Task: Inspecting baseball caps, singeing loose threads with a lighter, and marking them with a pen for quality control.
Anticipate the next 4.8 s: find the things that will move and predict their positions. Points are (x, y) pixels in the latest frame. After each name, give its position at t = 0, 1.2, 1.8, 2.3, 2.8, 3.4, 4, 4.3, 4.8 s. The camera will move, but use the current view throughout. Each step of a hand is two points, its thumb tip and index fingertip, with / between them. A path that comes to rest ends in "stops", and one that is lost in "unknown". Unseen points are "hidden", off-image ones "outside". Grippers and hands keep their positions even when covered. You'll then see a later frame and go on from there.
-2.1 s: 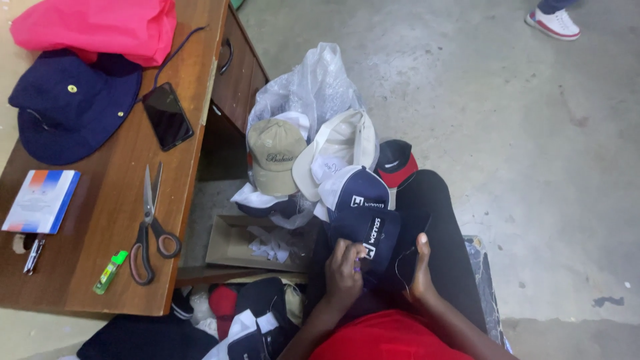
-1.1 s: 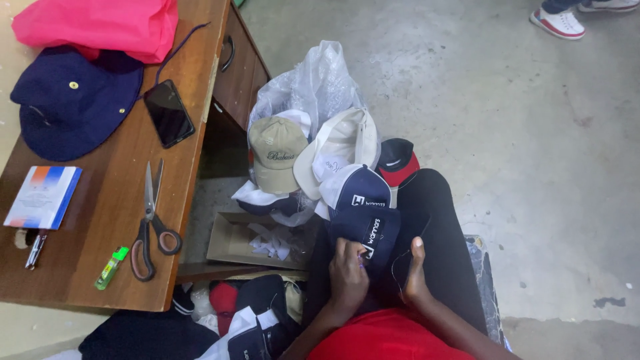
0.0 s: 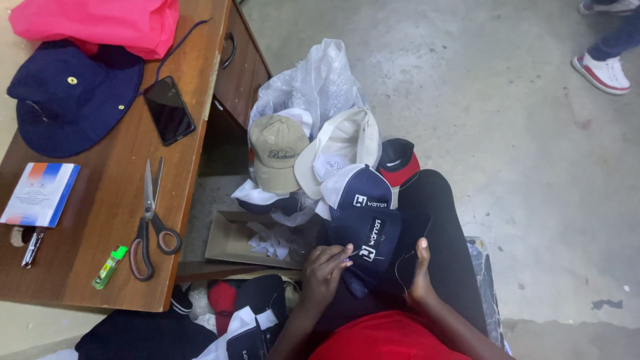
small purple thread snips: hidden (359, 267) (355, 263) (364, 262) (339, 258) (354, 257) (361, 258) (365, 259) (364, 263)
left hand: (347, 262)/(351, 245) (362, 277)/(373, 253) (367, 267)/(354, 236) (352, 258)/(357, 248) (347, 259)/(343, 232) (350, 266)/(353, 247) (350, 265)/(355, 247) (359, 267)/(363, 252) (366, 269)/(364, 250)
right hand: (427, 244)/(418, 242) (417, 263)/(419, 244) (409, 275)/(391, 246) (399, 279)/(394, 244) (409, 267)/(394, 246) (407, 269)/(390, 244) (405, 274)/(388, 249) (405, 282)/(392, 249) (403, 282)/(390, 249)

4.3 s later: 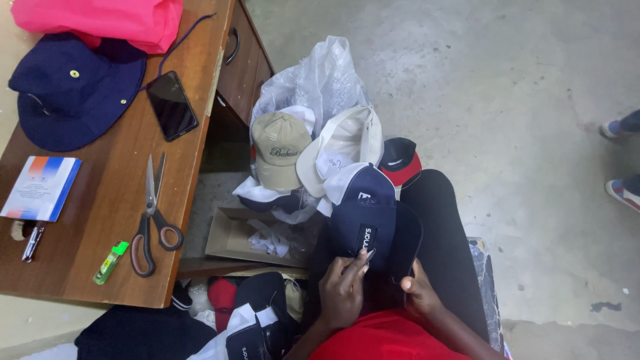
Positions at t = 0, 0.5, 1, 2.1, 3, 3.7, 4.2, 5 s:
navy baseball cap with white logo patch: (374, 243) (375, 244) (375, 244) (374, 243) (379, 241) (375, 257) stops
left hand: (362, 268)/(366, 252) (369, 270)/(368, 250) (368, 269)/(365, 251) (370, 267)/(367, 253) (329, 241)/(324, 217) (359, 270)/(361, 251) (356, 268)/(359, 253) (354, 267)/(359, 253)
right hand: (408, 284)/(394, 250) (406, 283)/(393, 251) (407, 279)/(391, 248) (401, 287)/(389, 249) (409, 287)/(394, 256) (416, 301)/(394, 252) (410, 307)/(393, 249) (408, 309)/(391, 252)

